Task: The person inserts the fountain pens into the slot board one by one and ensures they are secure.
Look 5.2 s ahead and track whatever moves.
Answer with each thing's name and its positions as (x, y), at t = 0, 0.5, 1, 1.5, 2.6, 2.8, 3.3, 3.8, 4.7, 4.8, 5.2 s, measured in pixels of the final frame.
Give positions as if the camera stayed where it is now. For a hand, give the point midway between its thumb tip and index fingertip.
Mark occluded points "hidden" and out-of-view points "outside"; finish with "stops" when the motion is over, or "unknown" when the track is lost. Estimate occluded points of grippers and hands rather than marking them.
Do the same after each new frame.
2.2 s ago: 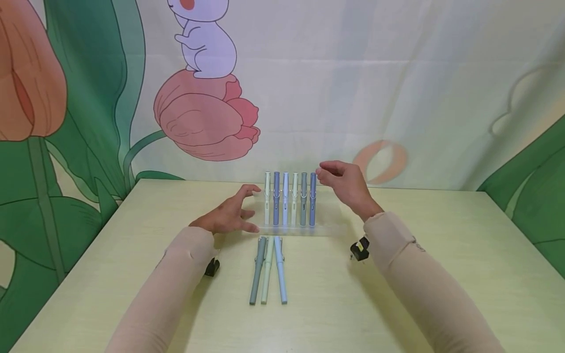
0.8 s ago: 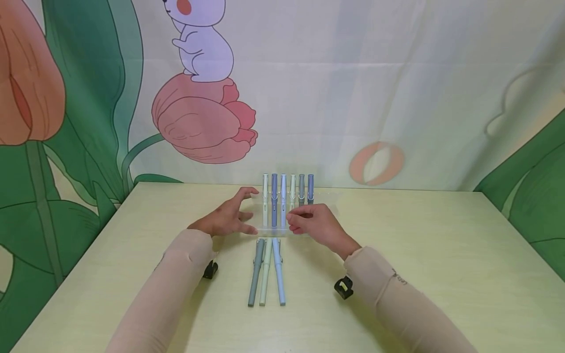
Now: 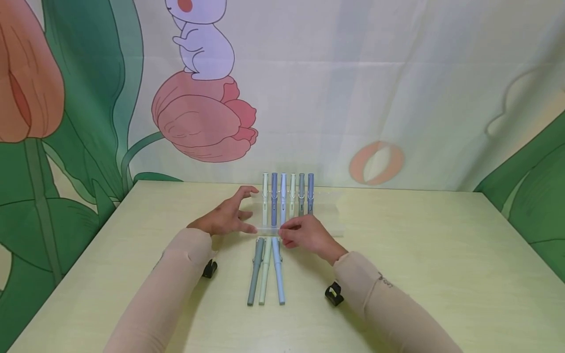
light blue fountain pen: (279, 271) (279, 271) (279, 270) (282, 272) (286, 271) (290, 266) (301, 254) (311, 237) (340, 204) (339, 202) (335, 195)
right hand: (279, 229) (279, 234) (276, 240) (277, 241) (278, 234) (283, 229) (295, 217) (308, 204) (330, 176) (329, 174) (328, 167)

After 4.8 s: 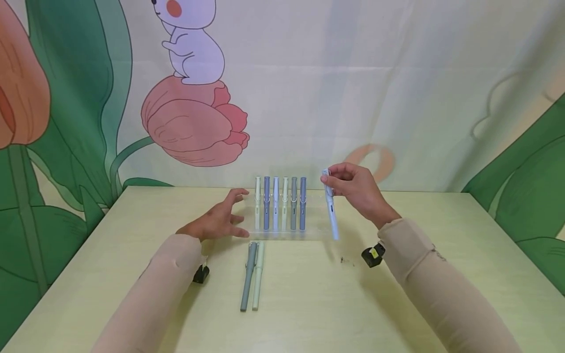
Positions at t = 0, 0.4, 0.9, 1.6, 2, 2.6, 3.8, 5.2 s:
light blue fountain pen: (331, 205) (327, 198) (324, 188) (314, 195) (312, 198) (311, 203) (311, 206) (316, 192)
right hand: (321, 178) (320, 170) (319, 162) (311, 169) (309, 172) (308, 179) (307, 181) (317, 174)

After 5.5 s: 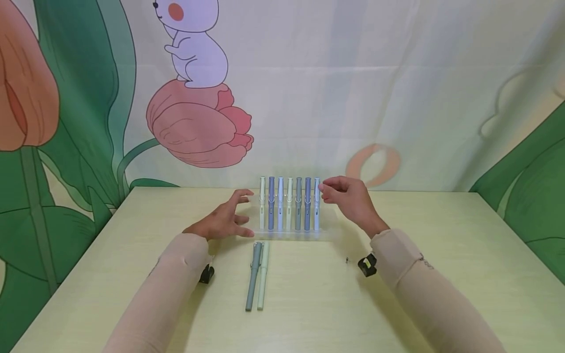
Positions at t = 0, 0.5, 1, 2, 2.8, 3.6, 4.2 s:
right hand: (317, 185) (296, 206) (280, 223) (264, 233) (262, 242) (264, 245) (263, 249)

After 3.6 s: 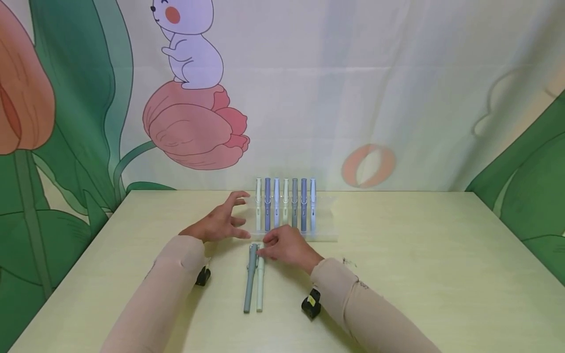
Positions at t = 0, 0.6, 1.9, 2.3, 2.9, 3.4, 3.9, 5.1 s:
pale green fountain pen: (260, 277) (260, 279) (280, 265) (290, 256) (302, 242) (315, 230) (326, 219) (332, 200)
right hand: (262, 244) (261, 248) (277, 231) (286, 221) (297, 208) (308, 197) (320, 189) (327, 173)

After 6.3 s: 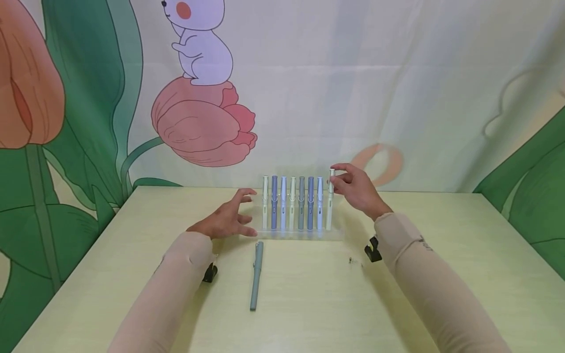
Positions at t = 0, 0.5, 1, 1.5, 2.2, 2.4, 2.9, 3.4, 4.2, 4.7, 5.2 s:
right hand: (327, 174) (325, 176) (325, 179) (325, 180) (331, 175) (327, 178) (304, 196) (279, 220) (262, 236) (258, 242) (261, 249)

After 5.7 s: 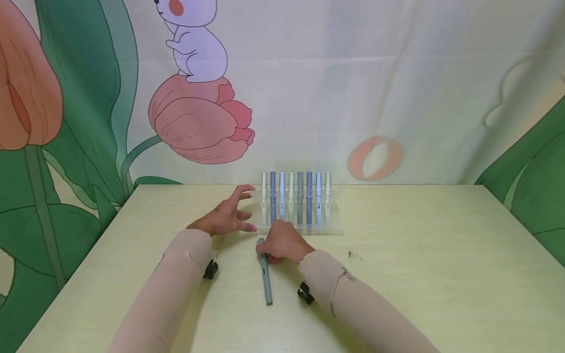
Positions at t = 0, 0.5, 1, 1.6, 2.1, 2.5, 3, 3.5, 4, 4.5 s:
gray-green fountain pen: (266, 272) (269, 272) (274, 270) (287, 259) (299, 247) (310, 240) (326, 226) (340, 211) (349, 202) (345, 194)
right hand: (265, 248) (267, 248) (267, 241) (279, 229) (291, 220) (302, 213) (319, 200) (336, 187) (343, 180) (341, 173)

